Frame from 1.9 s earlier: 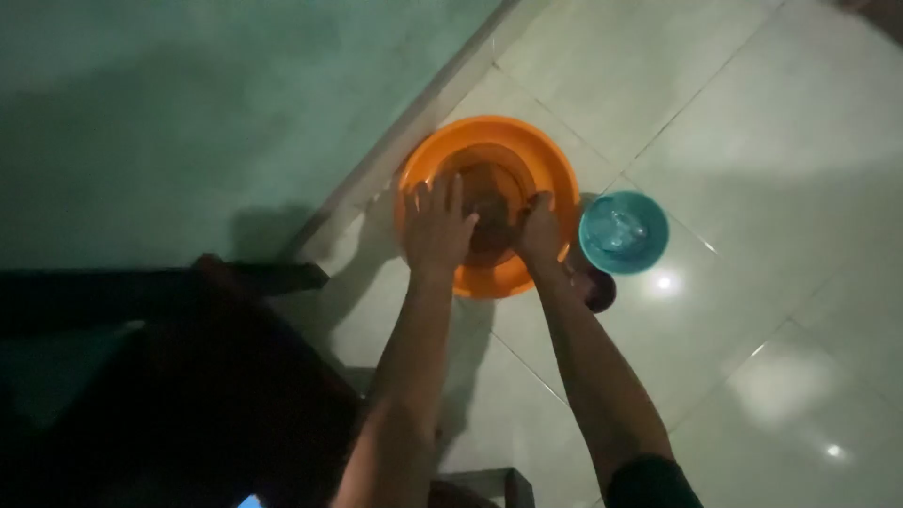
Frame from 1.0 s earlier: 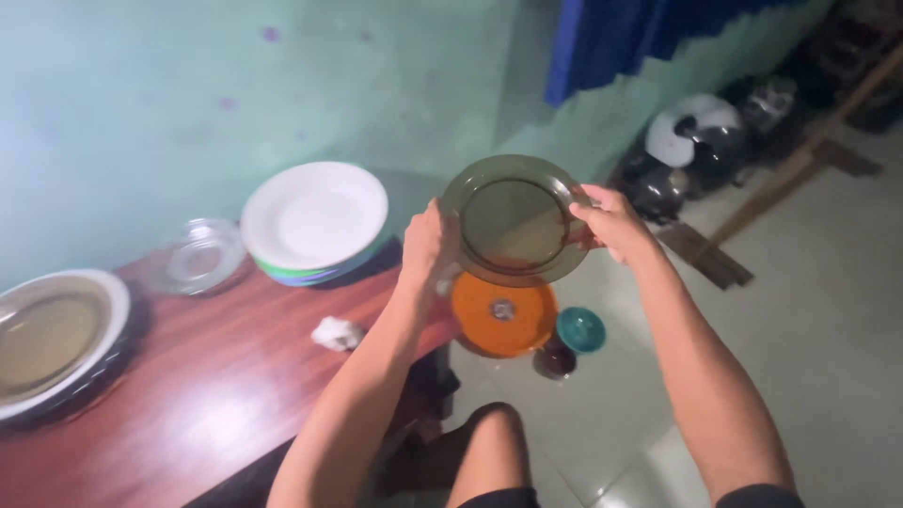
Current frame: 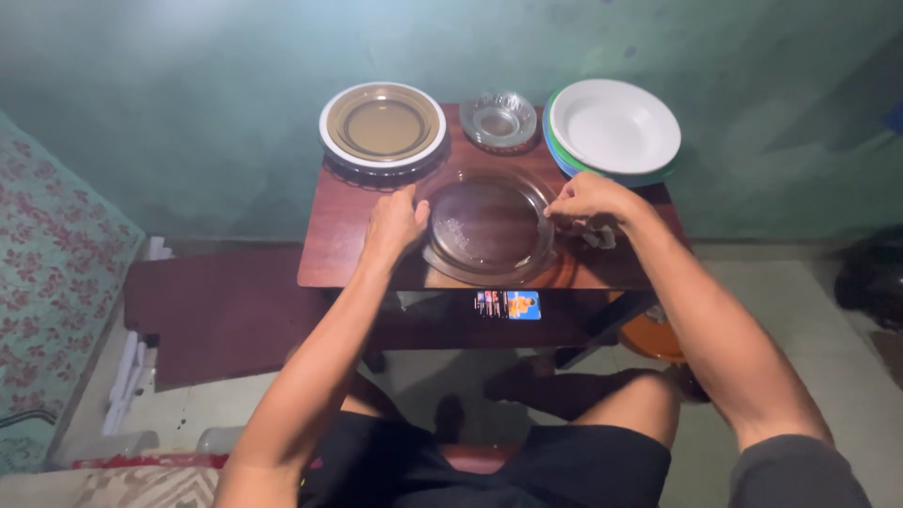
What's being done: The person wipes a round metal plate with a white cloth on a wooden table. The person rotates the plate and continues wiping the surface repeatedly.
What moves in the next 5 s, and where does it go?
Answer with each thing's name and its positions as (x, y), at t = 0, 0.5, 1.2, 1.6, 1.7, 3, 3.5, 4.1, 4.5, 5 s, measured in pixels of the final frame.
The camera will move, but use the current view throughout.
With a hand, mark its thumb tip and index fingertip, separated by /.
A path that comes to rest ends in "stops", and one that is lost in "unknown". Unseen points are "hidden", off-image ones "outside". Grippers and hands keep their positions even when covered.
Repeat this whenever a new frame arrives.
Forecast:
smoky brown glass plate: (487, 223) (484, 217) (479, 210) (477, 209) (476, 210) (482, 213) (481, 216) (479, 227) (457, 199) (438, 171)
small white cloth: (598, 236) (598, 236) (602, 152) (622, 135) (623, 137) (398, 144) (428, 213) (474, 152) (433, 77) outside
left hand: (424, 205)/(416, 191) (424, 201)/(415, 193) (420, 185)/(410, 173) (412, 184)/(411, 178) (413, 185)/(411, 179) (410, 197)/(411, 184) (410, 195)/(411, 183) (422, 195)/(401, 194) (416, 151)/(390, 154) (404, 124)/(381, 132)
right hand: (549, 215)/(562, 220) (542, 212)/(555, 219) (585, 194)/(586, 170) (594, 198)/(594, 174) (591, 199)/(588, 179) (459, 203)/(447, 191) (508, 264)/(481, 255) (513, 170)/(508, 159) (509, 141)/(494, 125) (485, 120)/(469, 99)

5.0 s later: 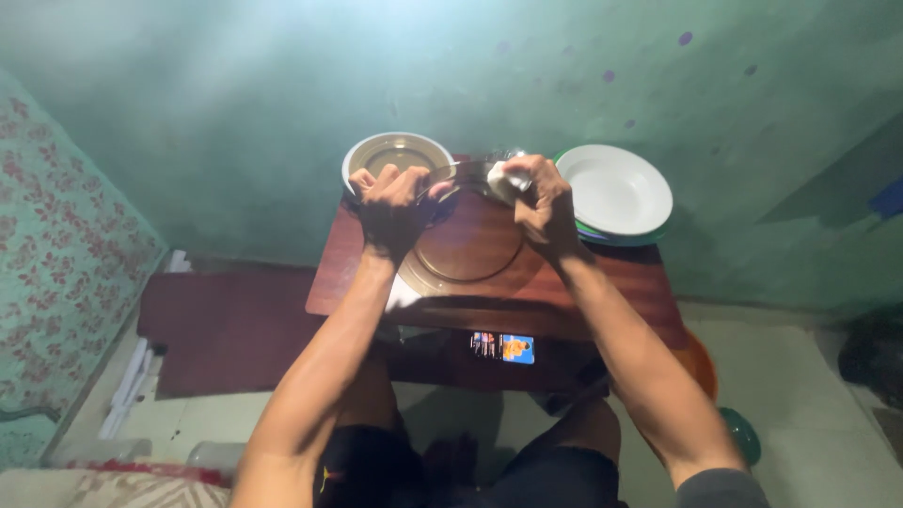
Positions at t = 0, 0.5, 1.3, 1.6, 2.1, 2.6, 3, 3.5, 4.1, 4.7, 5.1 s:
smoky brown glass plate: (467, 226) (513, 156) (515, 155) (465, 160) (541, 185) (466, 241) (469, 281) (471, 283) (469, 273) (469, 273) (476, 278)
small white cloth: (502, 179) (583, 129) (566, 131) (513, 134) (592, 164) (511, 215) (517, 259) (519, 266) (484, 253) (475, 244) (499, 241)
left hand: (445, 183)/(424, 187) (452, 106)/(429, 122) (462, 144)/(439, 133) (408, 151)/(392, 145) (476, 164)/(461, 148) (408, 208)/(395, 209) (420, 251)/(408, 244) (423, 251)/(413, 244) (449, 230)/(435, 218) (470, 244)/(473, 249) (430, 247)/(409, 244)
right hand: (513, 188)/(503, 170) (597, 129)/(587, 106) (586, 125)/(577, 119) (527, 129)/(515, 126) (611, 162)/(602, 158) (523, 210)/(517, 201) (527, 253)/(523, 247) (527, 257)/(524, 252) (495, 246)/(488, 237) (479, 252)/(472, 239) (506, 255)/(503, 242)

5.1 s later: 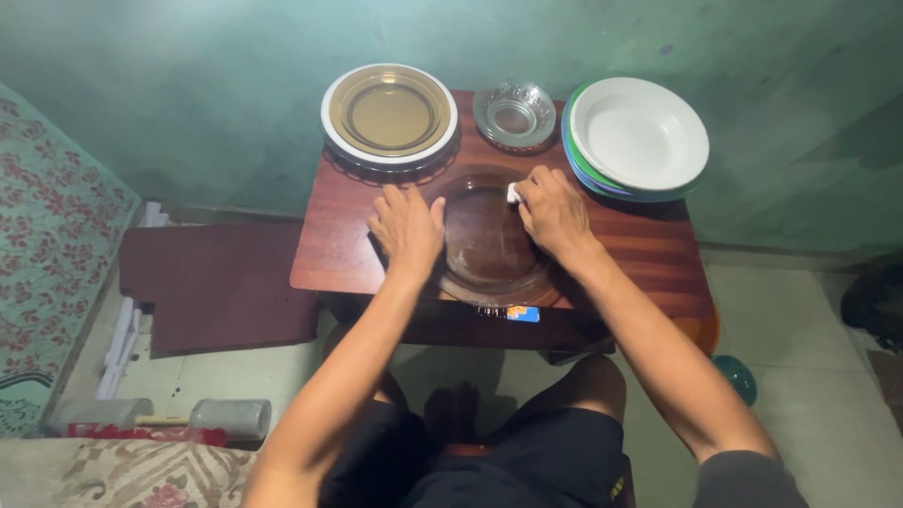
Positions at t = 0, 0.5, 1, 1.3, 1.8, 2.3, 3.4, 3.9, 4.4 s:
smoky brown glass plate: (492, 237) (487, 221) (497, 226) (494, 230) (490, 225) (490, 222) (482, 197) (483, 194) (478, 199)
small white cloth: (515, 192) (500, 136) (548, 164) (504, 152) (552, 173) (551, 176) (489, 124) (518, 125) (544, 175)
left hand: (439, 201)/(415, 198) (455, 165)/(424, 170) (460, 172)/(433, 172) (469, 174)/(444, 171) (457, 169)/(433, 169) (453, 171)/(427, 180) (466, 138)/(434, 142) (471, 137)/(437, 140) (447, 151)/(418, 159)
right hand: (523, 207)/(520, 192) (507, 148)/(502, 138) (536, 168)/(537, 136) (498, 161)/(494, 138) (537, 176)/(539, 157) (536, 180)/(547, 153) (482, 133)/(479, 108) (503, 134)/(508, 102) (537, 171)/(549, 141)

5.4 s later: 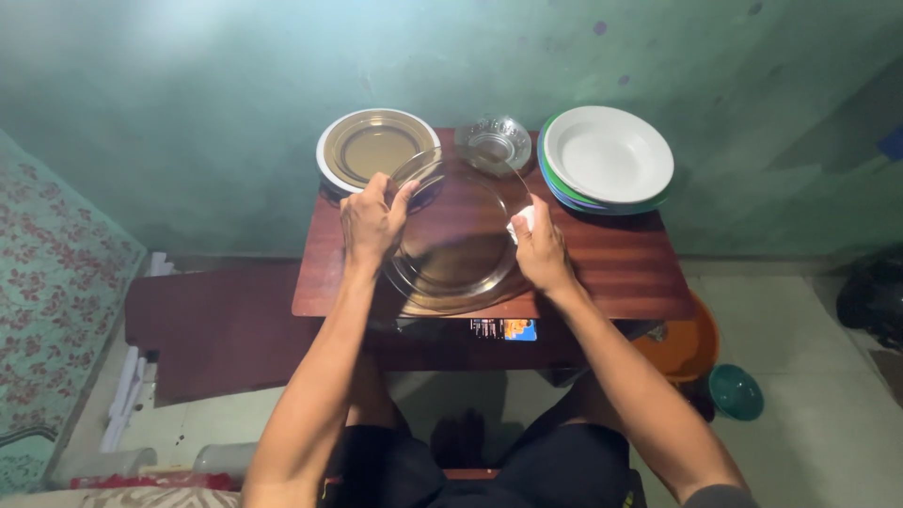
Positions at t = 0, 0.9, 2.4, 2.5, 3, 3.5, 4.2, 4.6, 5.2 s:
smoky brown glass plate: (456, 223) (463, 225) (458, 243) (455, 241) (451, 239) (476, 247) (486, 259) (488, 263) (492, 249)
small white cloth: (522, 222) (518, 184) (478, 181) (491, 190) (508, 251) (467, 175) (532, 216) (512, 219) (442, 222)
left hand: (416, 186)/(392, 200) (403, 216)/(391, 233) (424, 201)/(403, 213) (417, 202)/(399, 217) (409, 198)/(396, 216) (445, 202)/(423, 213) (445, 220)/(423, 214) (439, 215)/(423, 215) (428, 225)/(429, 214)
right hand: (519, 219)/(528, 195) (508, 180)/(513, 160) (472, 187)/(477, 141) (487, 193)/(494, 150) (502, 252)/(515, 206) (465, 190)/(465, 184) (525, 214)/(529, 205) (503, 224)/(513, 219) (444, 231)/(447, 219)

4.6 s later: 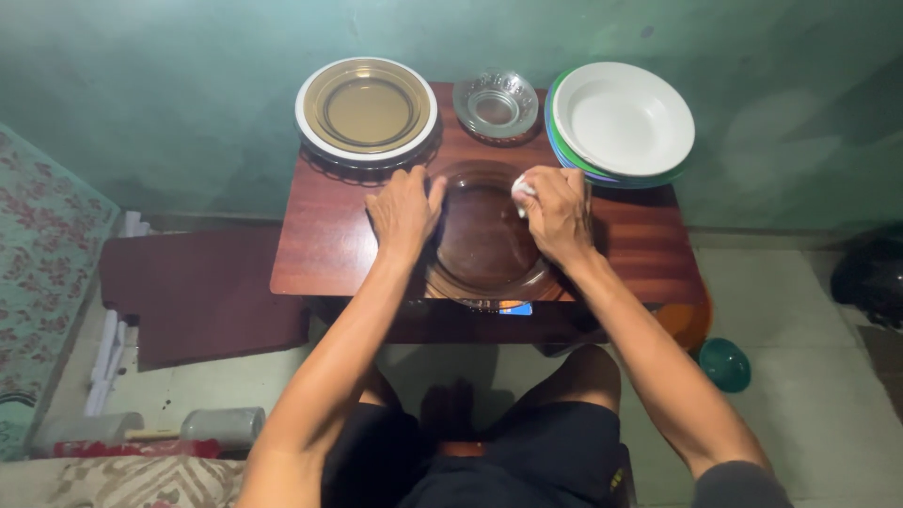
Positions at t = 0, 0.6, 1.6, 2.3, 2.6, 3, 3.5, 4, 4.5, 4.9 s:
smoky brown glass plate: (494, 236) (498, 220) (489, 223) (493, 217) stops
small white cloth: (522, 189) (444, 188) (531, 205) (486, 259) (498, 183) (475, 257) (461, 220) (433, 208) (525, 183) (514, 175)
left hand: (442, 181)/(423, 180) (429, 192)/(429, 179) (428, 182)/(428, 172) (424, 178)/(427, 166) (426, 182)/(429, 169) (420, 178)/(423, 167) (424, 179)/(427, 168) (420, 175)/(422, 166) (423, 180)/(425, 167) (433, 186)/(427, 169)
right hand: (512, 194)/(524, 188) (446, 198)/(449, 185) (544, 213)/(538, 208) (524, 269)/(490, 262) (512, 189)/(499, 184) (508, 269)/(479, 264) (488, 245)/(463, 227) (443, 227)/(432, 211) (537, 190)/(531, 187) (546, 202)/(548, 187)

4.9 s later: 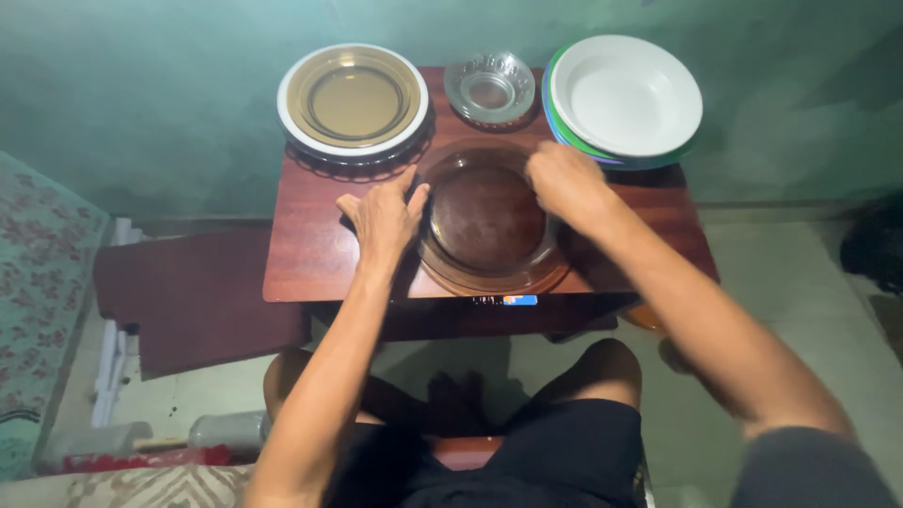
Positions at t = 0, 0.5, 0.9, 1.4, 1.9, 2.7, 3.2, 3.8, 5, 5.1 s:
smoky brown glass plate: (492, 213) (493, 216) (493, 211) (488, 214) (493, 215) (501, 220) (488, 217) (471, 242) stops
small white cloth: (507, 169) (491, 159) (523, 255) (540, 248) (445, 250) (427, 224) (495, 157) (454, 172) (490, 185) (464, 174)
left hand: (423, 187)/(416, 169) (423, 187)/(416, 168) (425, 183)/(418, 167) (416, 178)/(420, 167) (416, 175)/(424, 169) (412, 192)/(428, 197) (426, 202)/(406, 188) (415, 188)/(409, 176) (427, 190)/(418, 166) (428, 189)/(418, 165)
right hand: (542, 195)/(544, 180) (502, 164)/(502, 164) (522, 256)/(513, 255) (548, 258)/(531, 248) (453, 253)/(440, 243) (441, 227)/(429, 219) (506, 161)/(495, 147) (458, 178)/(442, 160) (512, 207)/(495, 197) (486, 208)/(466, 188)

